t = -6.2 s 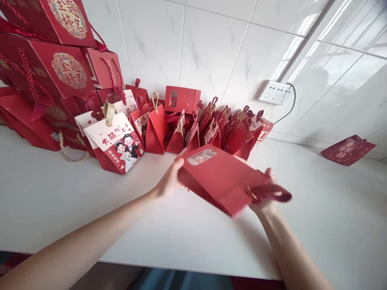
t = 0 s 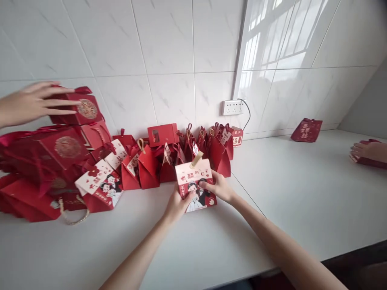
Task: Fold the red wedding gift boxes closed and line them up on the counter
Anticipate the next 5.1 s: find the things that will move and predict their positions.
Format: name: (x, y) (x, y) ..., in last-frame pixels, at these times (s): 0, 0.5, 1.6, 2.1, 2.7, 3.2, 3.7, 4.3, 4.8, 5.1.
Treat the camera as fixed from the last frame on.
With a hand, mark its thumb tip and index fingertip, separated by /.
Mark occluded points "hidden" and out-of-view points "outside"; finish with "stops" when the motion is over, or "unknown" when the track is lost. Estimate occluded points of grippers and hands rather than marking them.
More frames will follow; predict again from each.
bride-and-groom gift box with gold loop: (197, 186) (211, 197) (212, 200) (213, 199) (212, 199) (212, 199) (214, 201) stops
left hand: (194, 189)/(188, 181) (208, 207)/(205, 188) (209, 210)/(209, 189) (211, 211)/(210, 189) (212, 210)/(210, 187) (211, 211)/(210, 189) (213, 211)/(213, 191) (213, 213)/(213, 191) (214, 214)/(216, 195) (213, 213)/(215, 195)
right hand: (199, 183)/(200, 178) (218, 175)/(219, 172) (213, 183)/(213, 174) (214, 179)/(219, 185) (220, 181)/(215, 181) (221, 183)/(215, 178) (218, 180)/(215, 183) (219, 179)/(213, 180) (216, 181)/(215, 186) (216, 180)/(218, 179)

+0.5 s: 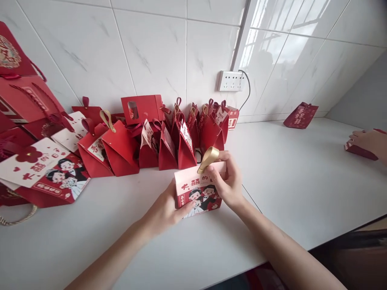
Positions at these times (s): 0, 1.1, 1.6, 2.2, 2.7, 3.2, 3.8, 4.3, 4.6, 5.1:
bride-and-groom gift box with gold loop: (199, 192) (200, 195) (202, 194) (200, 194) (200, 195) (202, 197) (203, 197) (205, 200) (203, 198) (202, 197)
left hand: (195, 201)/(192, 178) (196, 204)/(197, 179) (198, 206)/(198, 180) (199, 205)/(198, 177) (198, 206)/(198, 180) (200, 207)/(201, 182) (200, 208)/(202, 182) (201, 210)/(205, 187) (200, 209)/(204, 186) (200, 209)/(202, 182)
right hand: (209, 165)/(211, 161) (203, 176)/(204, 165) (204, 171)/(211, 178) (212, 173)/(206, 174) (213, 176)/(206, 171) (209, 172)/(206, 176) (211, 171)/(203, 173) (207, 173)/(205, 179) (207, 172)/(210, 170) (213, 173)/(206, 176)

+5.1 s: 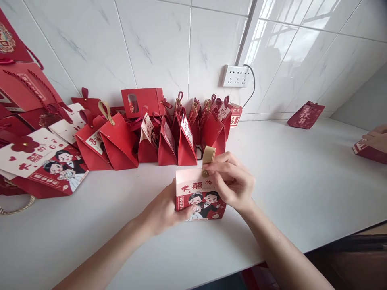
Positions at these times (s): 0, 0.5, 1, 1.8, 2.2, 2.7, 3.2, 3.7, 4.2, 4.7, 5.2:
left hand: (198, 205)/(201, 179) (197, 205)/(199, 176) (196, 205)/(197, 178) (190, 200)/(193, 172) (198, 178)/(200, 178) (193, 180)/(211, 168) (192, 180)/(208, 168) (191, 177)/(206, 172) (192, 181)/(208, 167) stops
right hand: (213, 170)/(205, 172) (208, 172)/(205, 173) (214, 177)/(204, 170) (213, 177)/(206, 170) (207, 181)/(212, 167) (208, 180)/(210, 171) (206, 177)/(208, 174) (207, 180)/(207, 174) stops

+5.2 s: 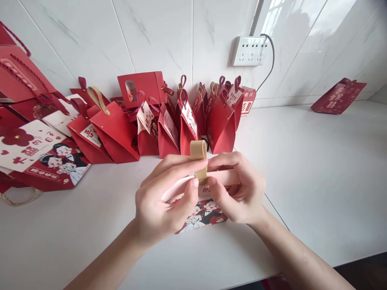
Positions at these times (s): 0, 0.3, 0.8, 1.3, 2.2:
bride-and-groom gift box with gold loop: (202, 201) (201, 201) (201, 202) (200, 203) (203, 180)
left hand: (195, 179)/(211, 162) (196, 181)/(204, 162) (194, 179)/(206, 162) (194, 180)/(207, 156) (189, 177)/(176, 144)
right hand: (210, 178)/(208, 172) (205, 175)/(208, 173) (212, 176)/(208, 176) (210, 179)/(206, 174) (219, 152)/(217, 152)

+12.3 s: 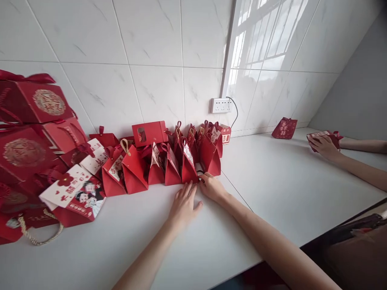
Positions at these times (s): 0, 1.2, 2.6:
black hair tie: (200, 175) (207, 193) (207, 193)
red triangular gift box with dark red loop: (210, 156) (215, 154) (226, 151)
left hand: (200, 200)/(196, 184) (199, 206)/(199, 184) (186, 194)/(177, 174)
right hand: (203, 181)/(198, 179) (229, 156)/(219, 158) (228, 161)/(225, 155)

